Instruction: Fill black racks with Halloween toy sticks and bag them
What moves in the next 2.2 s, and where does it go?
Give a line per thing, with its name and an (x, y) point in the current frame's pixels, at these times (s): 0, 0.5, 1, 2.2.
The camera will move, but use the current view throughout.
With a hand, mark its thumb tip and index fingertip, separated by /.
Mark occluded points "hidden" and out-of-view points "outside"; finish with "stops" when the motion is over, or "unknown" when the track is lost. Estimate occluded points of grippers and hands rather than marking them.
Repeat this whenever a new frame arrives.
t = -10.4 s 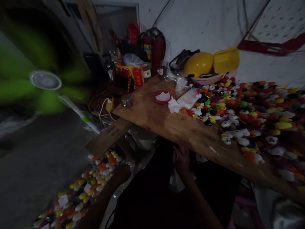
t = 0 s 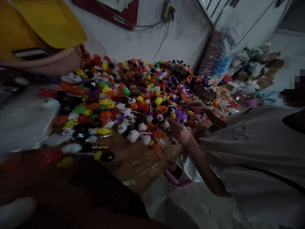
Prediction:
black grid rack: hidden (85, 193) (92, 190) (107, 194)
white ghost toy stick: hidden (41, 183) (50, 182) (74, 169)
black and yellow toy stick: (104, 156) (104, 156) hidden (120, 149)

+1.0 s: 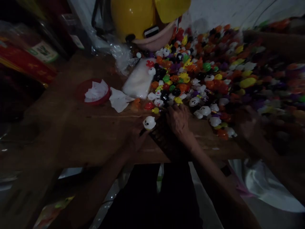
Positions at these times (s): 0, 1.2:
black grid rack: (167, 140) (172, 149)
white ghost toy stick: (149, 123) (158, 122)
left hand: (150, 129)/(150, 126) (158, 131)/(157, 128)
right hand: (168, 113)/(166, 112) (190, 132)/(190, 130)

